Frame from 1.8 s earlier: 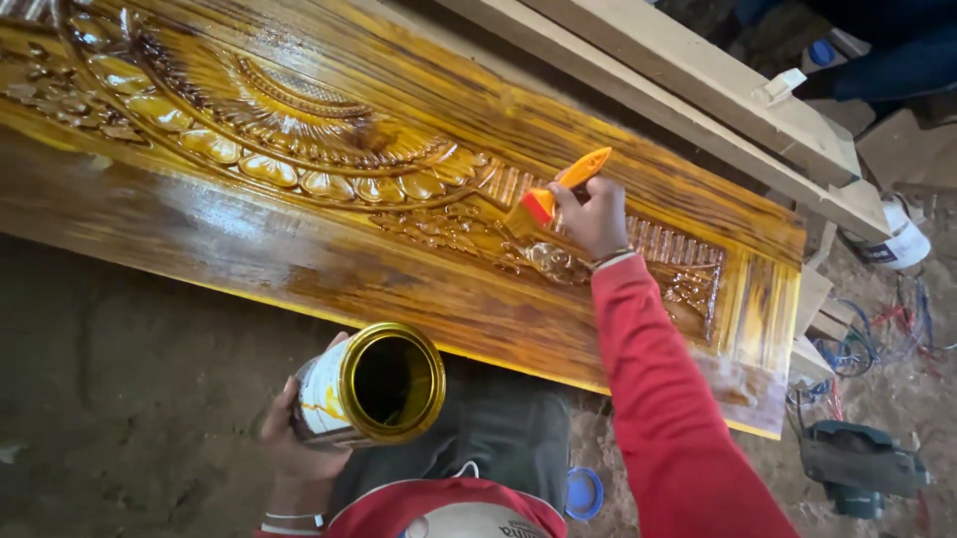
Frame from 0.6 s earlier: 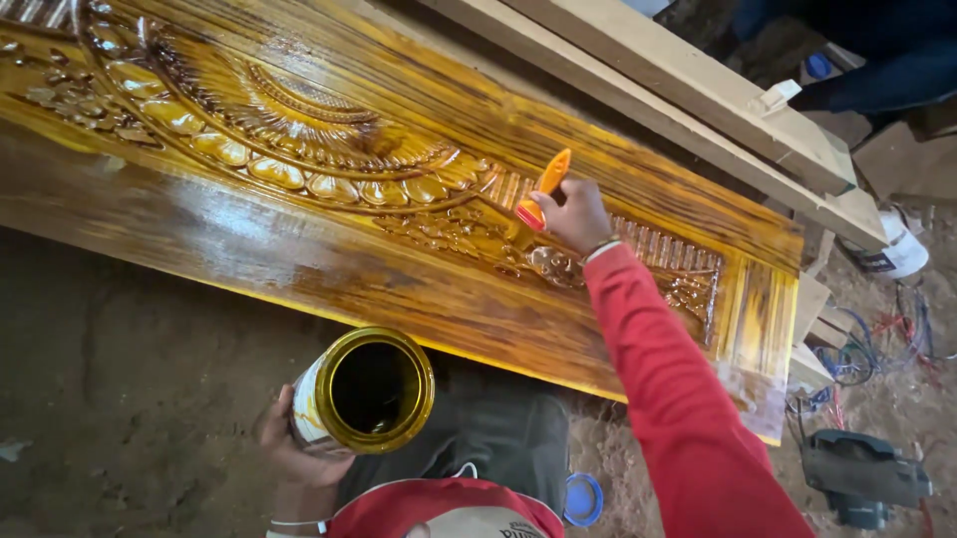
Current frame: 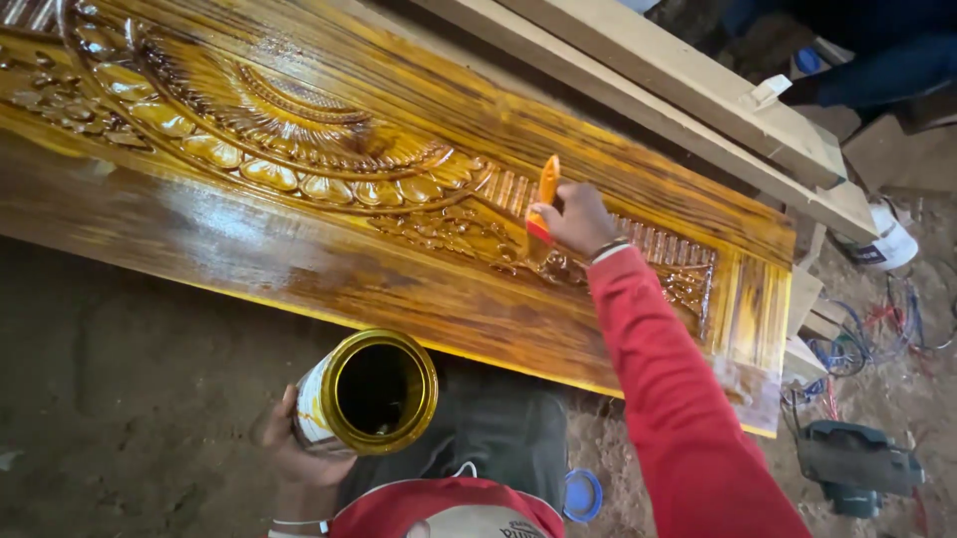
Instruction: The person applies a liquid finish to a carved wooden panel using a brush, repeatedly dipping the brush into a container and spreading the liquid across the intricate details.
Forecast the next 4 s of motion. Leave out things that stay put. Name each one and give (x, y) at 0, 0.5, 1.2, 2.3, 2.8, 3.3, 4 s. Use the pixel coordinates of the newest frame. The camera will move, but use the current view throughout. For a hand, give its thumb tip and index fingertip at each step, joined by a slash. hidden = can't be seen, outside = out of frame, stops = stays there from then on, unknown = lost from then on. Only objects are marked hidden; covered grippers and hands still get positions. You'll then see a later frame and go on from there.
orange paintbrush with red ferrule: (543, 209) (539, 206) (568, 199) (574, 181) (626, 207) (595, 257) (624, 264)
open varnish can with gold rim: (368, 395) (368, 396) (371, 389) (380, 399) (424, 342) (467, 284) (452, 335)
left hand: (286, 391)/(334, 365) (287, 392)/(333, 366) (291, 384)/(341, 353) (308, 444)/(358, 400) unknown
right hand: (536, 203)/(545, 204) (531, 201)/(545, 203) (574, 187)/(574, 187) (565, 181)/(565, 178) (627, 207)/(627, 203) (604, 259)/(602, 260) (624, 267)/(628, 262)

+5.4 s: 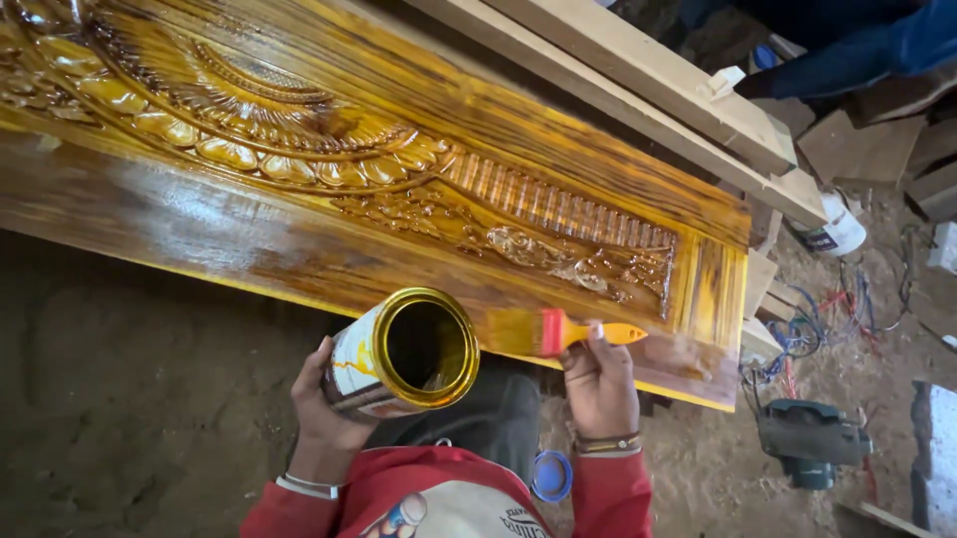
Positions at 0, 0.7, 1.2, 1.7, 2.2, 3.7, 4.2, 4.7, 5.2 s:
orange paintbrush with red ferrule: (574, 332) (576, 237) (531, 211) (484, 186) (530, 188) (568, 216) (561, 247) (557, 265) (557, 272)
open varnish can with gold rim: (401, 354) (345, 353) (344, 352) (339, 356) (329, 351) (333, 363) (341, 364) (337, 367) (327, 367)
left hand: (322, 342)/(367, 323) (259, 353)/(307, 327) (258, 352)/(306, 326) (251, 359)/(297, 332) (237, 355)/(283, 326) (246, 363)/(289, 336) (256, 366)/(293, 342) (252, 369)/(295, 341) (245, 371)/(290, 346)
right hand: (598, 333)/(593, 329) (583, 236)/(587, 229) (531, 207)/(534, 202) (480, 186)/(489, 189) (525, 191)/(524, 190) (569, 212)/(575, 206) (565, 242)/(574, 244) (554, 263)/(568, 261) (567, 271)/(579, 276)

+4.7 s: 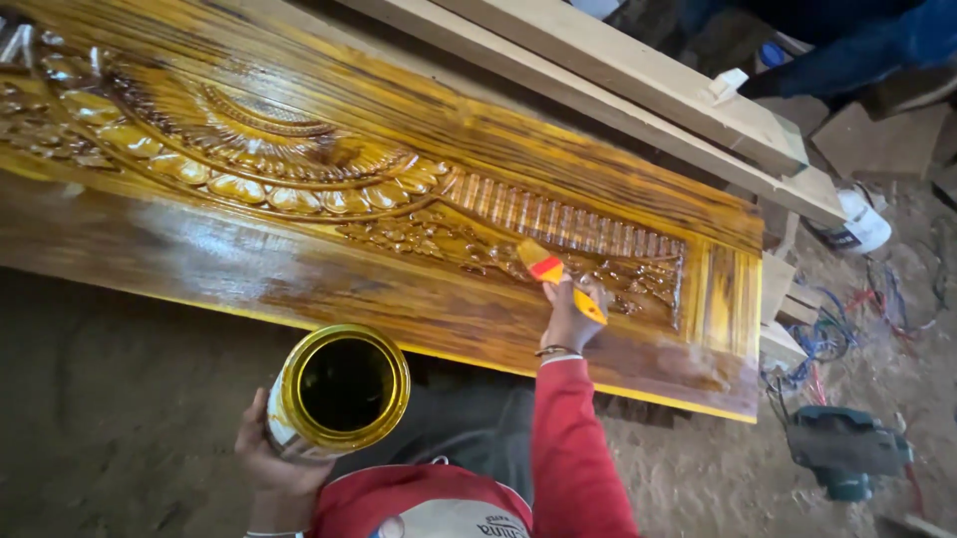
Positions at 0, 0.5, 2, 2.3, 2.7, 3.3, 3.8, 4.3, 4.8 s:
orange paintbrush with red ferrule: (561, 281) (562, 287) (585, 259) (558, 245) (556, 238) (589, 246) (497, 382) (550, 377) (559, 428)
open varnish can with gold rim: (339, 392) (331, 392) (348, 395) (350, 404) (322, 411) (373, 400) (384, 395) (385, 385) (391, 385)
left hand: (257, 396)/(298, 366) (251, 398)/(294, 371) (268, 400)/(310, 374) (269, 407)/(310, 385) (246, 417)/(288, 384) (288, 394)/(340, 352) (311, 390)/(340, 343) (303, 381)/(350, 344) (311, 376)/(356, 350)
right hand: (558, 279)/(571, 276) (572, 286)/(584, 290) (585, 255)/(591, 261) (553, 245)/(558, 240) (554, 231)/(565, 237) (596, 244)/(603, 240) (493, 377)/(502, 374) (561, 370)/(568, 364) (556, 454)/(568, 446)

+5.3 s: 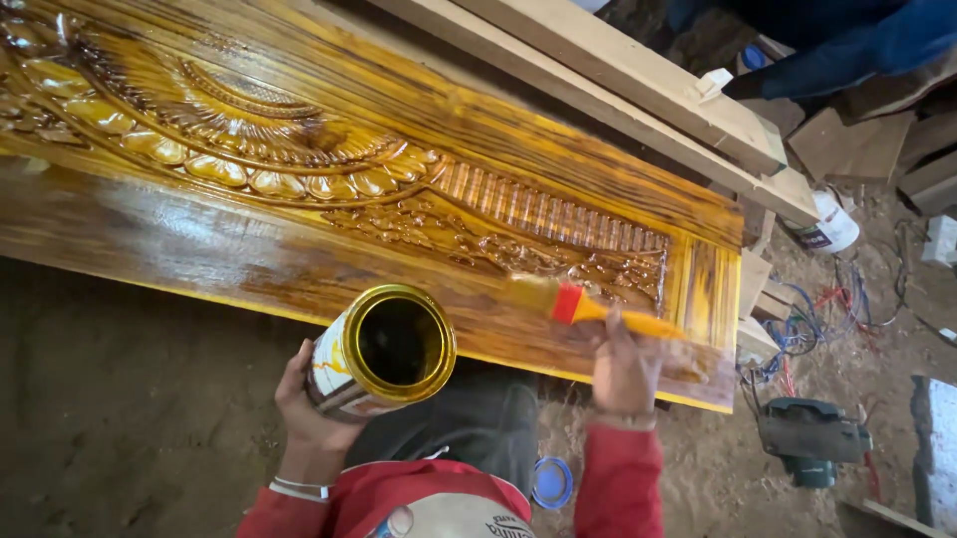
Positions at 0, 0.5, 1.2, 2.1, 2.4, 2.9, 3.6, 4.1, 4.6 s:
orange paintbrush with red ferrule: (591, 309) (609, 241) (577, 241) (520, 198) (520, 200) (563, 218) (541, 217) (544, 216) (575, 280)
open varnish can with gold rim: (381, 353) (347, 369) (349, 368) (314, 368) (313, 375) (298, 364) (291, 374) (286, 382) (288, 386)
left hand: (304, 343)/(349, 322) (269, 371)/(314, 349) (269, 364)/(313, 343) (236, 372)/(284, 342) (228, 379)/(277, 348) (212, 370)/(260, 341) unknown
right hand: (615, 312)/(609, 320) (614, 236)/(620, 232) (575, 240)/(577, 237) (516, 200)/(524, 198) (515, 199)/(521, 195) (567, 210)/(566, 206) (544, 203)/(540, 199) (551, 205)/(548, 202) (571, 280)/(575, 277)

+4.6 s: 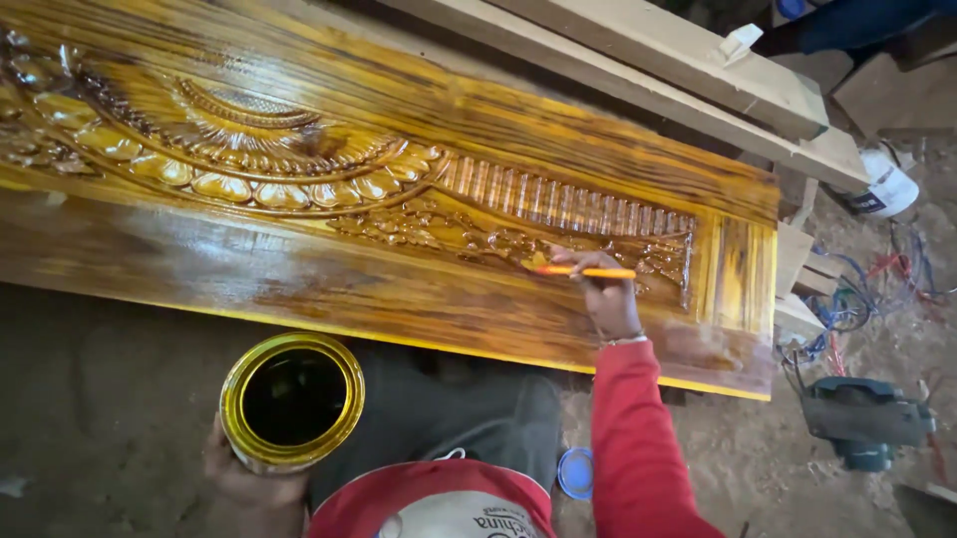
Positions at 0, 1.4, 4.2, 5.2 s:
orange paintbrush with red ferrule: (576, 271) (593, 269) (565, 248) (576, 243)
open varnish can with gold rim: (292, 402) (343, 409) (316, 405) (324, 401)
left hand: (215, 418)/(250, 377) (269, 414)/(306, 381) outside/(261, 491) (246, 419)/(262, 416)
right hand: (572, 270)/(575, 268) (592, 274)/(594, 269) (564, 260)/(567, 253) (582, 243)/(575, 238)

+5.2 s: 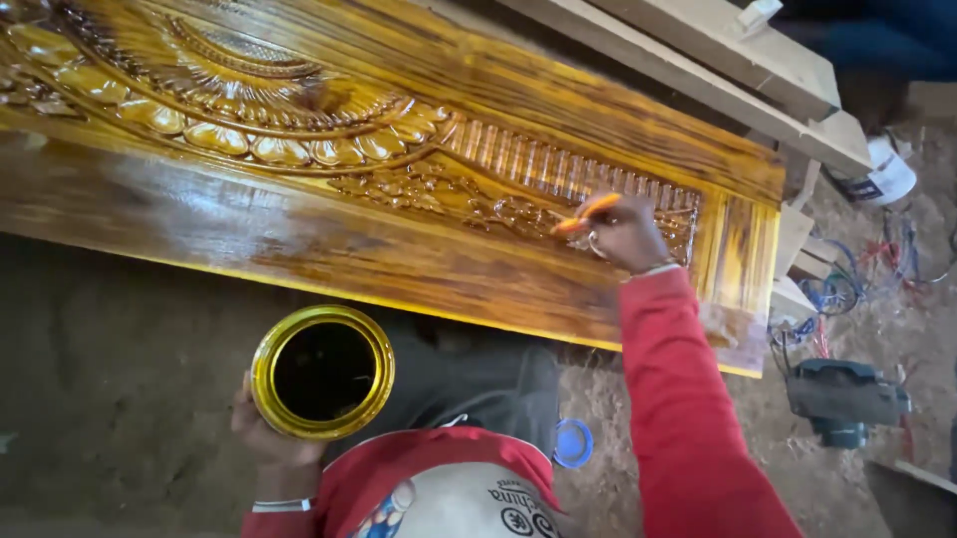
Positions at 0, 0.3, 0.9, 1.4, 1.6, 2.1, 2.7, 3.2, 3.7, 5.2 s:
orange paintbrush with red ferrule: (580, 220) (582, 217) (697, 310) (685, 418) (606, 405) (621, 389) (570, 385) (559, 388) (610, 379) (576, 217)
open varnish can with gold rim: (321, 372) (317, 378) (352, 398) (447, 374) (459, 377) (450, 371) (444, 375) (445, 378) (439, 375) (369, 376)
left hand: (241, 388)/(259, 385) (236, 381)/(273, 349) (272, 381)/(322, 349) (377, 344)/(415, 314) (388, 348)/(429, 318) (376, 351)/(413, 320) (373, 351)/(407, 316) (375, 355)/(407, 320) (367, 351)/(416, 327) (294, 363)/(334, 344)
right hand: (586, 221)/(580, 215) (594, 220)/(585, 217) (721, 322)/(726, 312) (715, 431)/(712, 419) (609, 398)/(613, 393) (619, 391)/(623, 383) (566, 380)/(567, 375) (555, 385)/(560, 382) (634, 376)/(630, 361) (584, 218)/(580, 212)

